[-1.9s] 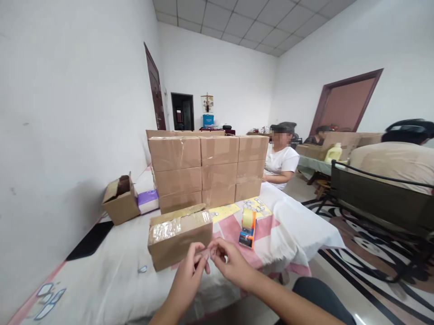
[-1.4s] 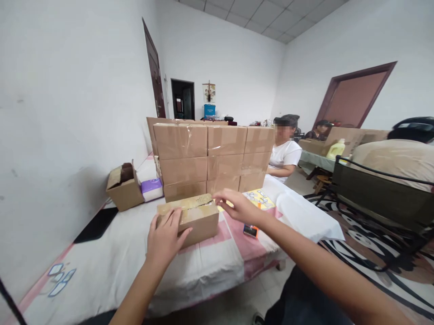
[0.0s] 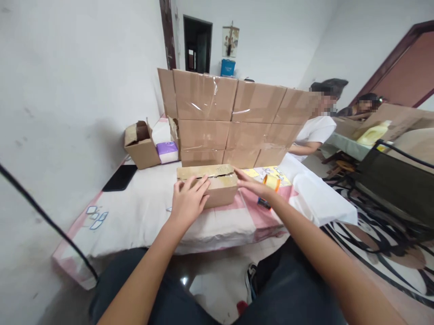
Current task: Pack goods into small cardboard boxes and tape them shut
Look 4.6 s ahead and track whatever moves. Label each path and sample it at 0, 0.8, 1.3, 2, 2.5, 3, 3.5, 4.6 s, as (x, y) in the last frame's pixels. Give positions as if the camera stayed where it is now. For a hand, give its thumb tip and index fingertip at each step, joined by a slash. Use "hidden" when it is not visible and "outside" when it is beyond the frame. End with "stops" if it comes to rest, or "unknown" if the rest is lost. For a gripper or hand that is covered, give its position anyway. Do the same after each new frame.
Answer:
small cardboard box: (209, 185) (239, 158) (313, 173) (299, 158) stops
small cardboard box: (142, 146) (142, 146) (142, 146) (142, 146) (138, 147) (134, 149) (191, 189) (218, 185)
purple tissue pack: (167, 151) (167, 151) (167, 151) (167, 151) (166, 148) (162, 152) (222, 196) (227, 220)
left hand: (206, 194)/(211, 183) (204, 210)/(217, 201) (212, 231)/(231, 220) (178, 187)/(181, 189) unknown
right hand: (234, 180)/(230, 166) (268, 178)/(285, 154) (314, 175)/(338, 176) (218, 154)/(217, 154) (171, 152)/(170, 148) (169, 160)/(166, 158) (214, 218)/(210, 218) (239, 236)/(229, 204)

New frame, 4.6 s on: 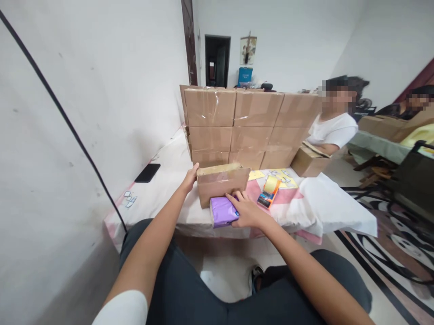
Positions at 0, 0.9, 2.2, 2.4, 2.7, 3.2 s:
purple tissue pack: (224, 210) (224, 157) (225, 164) (224, 159) (215, 173) (217, 173)
left hand: (200, 163)/(203, 173) (214, 185)/(216, 179) (202, 179)/(206, 171) (197, 177)/(202, 170) stops
right hand: (233, 226)/(227, 197) (223, 166)/(228, 146) (222, 171)/(232, 154) (221, 173)/(234, 147) (217, 186)/(214, 164) (220, 181)/(216, 167)

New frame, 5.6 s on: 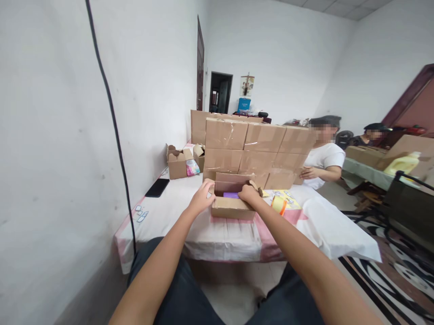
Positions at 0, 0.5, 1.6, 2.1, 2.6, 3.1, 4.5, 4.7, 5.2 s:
small cardboard box: (233, 200) (237, 199) (239, 207) (241, 206) (238, 205) (246, 204) (241, 204) stops
orange and blue tape dispenser: (279, 206) (279, 206) (279, 206) (280, 215) (281, 220) (282, 226) (275, 246) stops
left hand: (212, 195)/(216, 184) (216, 199)/(220, 185) (222, 200)/(225, 197) (228, 205)/(231, 196) (227, 206)/(230, 196) (238, 212)/(245, 203) (268, 235)/(259, 214) stops
right hand: (240, 194)/(241, 194) (264, 199)/(257, 193) (253, 195)/(247, 196) (283, 204)/(283, 204) unknown

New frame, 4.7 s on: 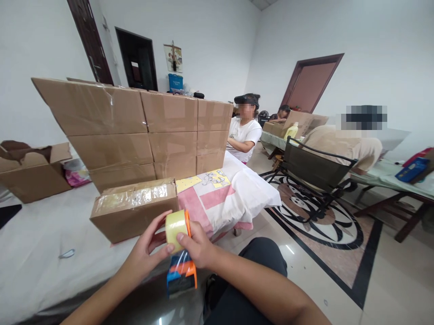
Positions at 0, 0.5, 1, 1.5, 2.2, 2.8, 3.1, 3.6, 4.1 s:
orange and blue tape dispenser: (180, 251) (181, 252) (181, 248) (177, 247) (191, 222) (193, 218) (192, 218) (194, 216) (196, 214)
left hand: (174, 241)/(170, 214) (174, 240)/(171, 214) (177, 239)/(174, 212) (177, 242)/(175, 210) (182, 242)/(175, 265) (188, 252)/(187, 271) (186, 254)/(185, 271) (185, 256)/(185, 273) (183, 261)/(183, 274)
right hand: (175, 237)/(172, 239) (176, 235)/(173, 239) (182, 229)/(173, 232) (181, 225)/(174, 228) (202, 199)/(194, 210) (204, 199)/(198, 209) (203, 199)/(198, 210) (202, 202)/(196, 212) (198, 197)/(202, 208)

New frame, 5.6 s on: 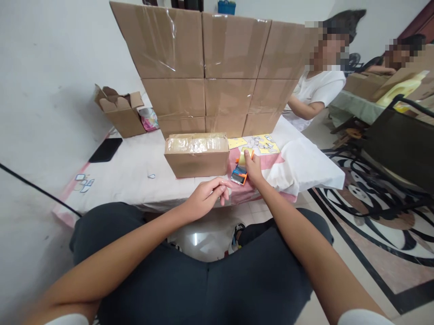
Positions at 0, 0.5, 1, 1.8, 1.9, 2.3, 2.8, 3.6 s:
left hand: (225, 187)/(230, 191) (216, 180)/(200, 192) (134, 128)/(134, 130) (112, 136)/(113, 138) (115, 137)/(116, 139) (151, 142)/(155, 143) (219, 183)/(234, 171) (222, 157)/(230, 144)
right hand: (246, 148)/(245, 159) (246, 149)/(242, 159) (247, 149)/(241, 158) (246, 152)/(246, 162) (247, 152)/(248, 161) (244, 159)/(245, 167) (232, 173)/(219, 177) (234, 183)/(222, 170)

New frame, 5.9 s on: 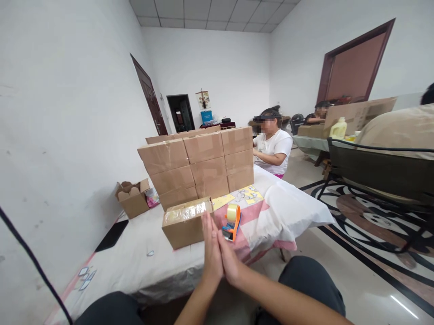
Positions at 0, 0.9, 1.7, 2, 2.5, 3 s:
orange and blue tape dispenser: (231, 222) (231, 222) (227, 222) (229, 226) (228, 227) (227, 233)
left hand: (212, 231)/(212, 215) (242, 245)/(239, 227) (222, 243)/(225, 228) (224, 245)/(227, 233) (222, 239)/(225, 237) (220, 237)/(223, 237)

